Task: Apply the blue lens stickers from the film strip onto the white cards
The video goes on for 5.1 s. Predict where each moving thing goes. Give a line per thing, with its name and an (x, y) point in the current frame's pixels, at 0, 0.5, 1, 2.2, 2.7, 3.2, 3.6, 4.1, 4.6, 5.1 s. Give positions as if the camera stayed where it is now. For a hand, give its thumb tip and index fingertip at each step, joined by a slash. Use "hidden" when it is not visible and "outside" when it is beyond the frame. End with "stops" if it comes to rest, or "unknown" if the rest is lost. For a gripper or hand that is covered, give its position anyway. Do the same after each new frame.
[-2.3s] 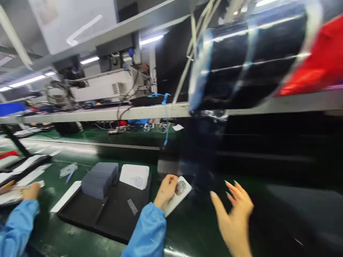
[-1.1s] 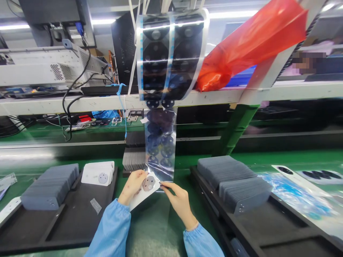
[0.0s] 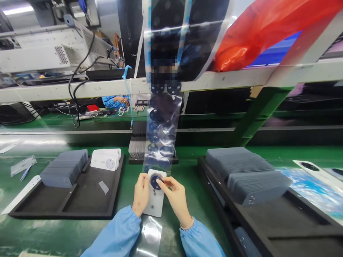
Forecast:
white card: (155, 193) (157, 202) (158, 203) (158, 203) (158, 203) (158, 203) (158, 203) (161, 200) (162, 205) (166, 204)
round blue lens sticker: (156, 182) (158, 187) (159, 187) (159, 188) (160, 188) (159, 188) (159, 187) (162, 185) (162, 188) (164, 187)
left hand: (148, 175)/(150, 180) (147, 179)/(151, 185) (148, 180)/(151, 185) (148, 180)/(151, 185) (149, 179)/(151, 186) (149, 180)/(151, 186) (149, 181)/(151, 186) (158, 185)/(153, 183) (162, 189)/(153, 186) (159, 188)/(155, 189)
right hand: (157, 181)/(159, 182) (157, 182)/(159, 185) (157, 182)/(159, 184) (157, 182)/(160, 184) (158, 182)/(160, 184) (158, 182)/(159, 184) (158, 182)/(159, 184) (160, 182)/(171, 172) (165, 178)/(162, 175) (160, 182)/(164, 175)

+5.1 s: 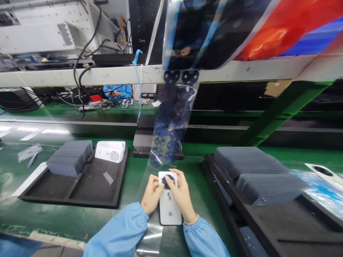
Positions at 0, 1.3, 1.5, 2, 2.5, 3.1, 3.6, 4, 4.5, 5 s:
white card: (169, 198) (197, 199) stops
white card: (109, 151) (109, 151) (109, 153) (148, 188) (149, 192) (154, 191) (160, 194) stops
round blue lens sticker: (168, 181) (190, 183) stops
clear film strip of blue stickers: (168, 136) (168, 136) (167, 143) (171, 134) stops
left hand: (165, 183)/(159, 183) (115, 160)/(115, 155) (111, 152)/(110, 152) (154, 168)/(157, 167) (153, 174)/(157, 174) (149, 170)/(149, 171) (155, 175)/(155, 174) stops
right hand: (166, 178)/(170, 171) (168, 172)/(186, 156) (166, 169)/(179, 154) (159, 169)/(159, 155) (161, 177)/(154, 178) (163, 175)/(170, 174) (160, 177)/(163, 175) stops

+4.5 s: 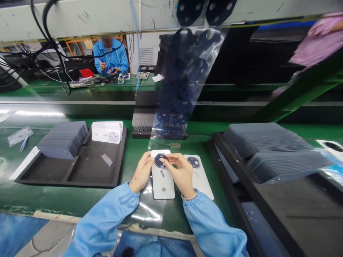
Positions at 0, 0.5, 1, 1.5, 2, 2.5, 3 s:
left hand: (157, 156)/(158, 155) (158, 157)/(157, 155) (157, 156)/(157, 155) (157, 157)/(158, 155) (161, 160)/(157, 153) (165, 164)/(159, 156) (160, 162)/(157, 151)

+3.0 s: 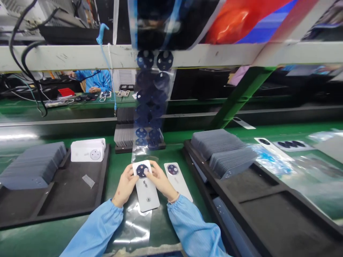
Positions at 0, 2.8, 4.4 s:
white card: (146, 186) (181, 182) (181, 182)
round blue lens sticker: (142, 171) (179, 169) (179, 169)
clear film strip of blue stickers: (150, 125) (145, 126) (140, 134)
left hand: (142, 175)/(139, 165) (122, 151)/(120, 144) (132, 164)/(129, 159)
right hand: (143, 172)/(145, 164) (148, 159)/(152, 145) (139, 177)/(142, 177)

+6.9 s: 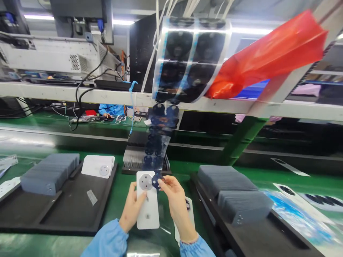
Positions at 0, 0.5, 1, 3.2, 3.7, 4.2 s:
white card: (147, 201) (148, 210) (149, 212) hidden hidden (139, 241)
round blue lens sticker: (157, 181) (153, 197) (154, 200) hidden hidden (135, 208)
left hand: (148, 190)/(143, 187) (146, 197)/(147, 194) (146, 198)/(148, 195) unknown
right hand: (161, 181)/(164, 180) (151, 193)/(156, 192) (151, 194)/(156, 193) unknown

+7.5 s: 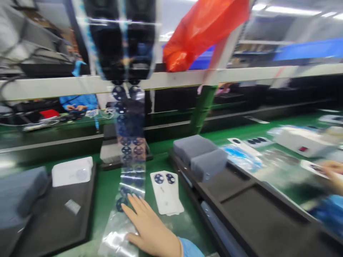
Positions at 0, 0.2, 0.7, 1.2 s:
right hand: (126, 236)/(122, 203) (129, 224)/(121, 203) (115, 224)/(116, 193) (117, 214)/(115, 198)

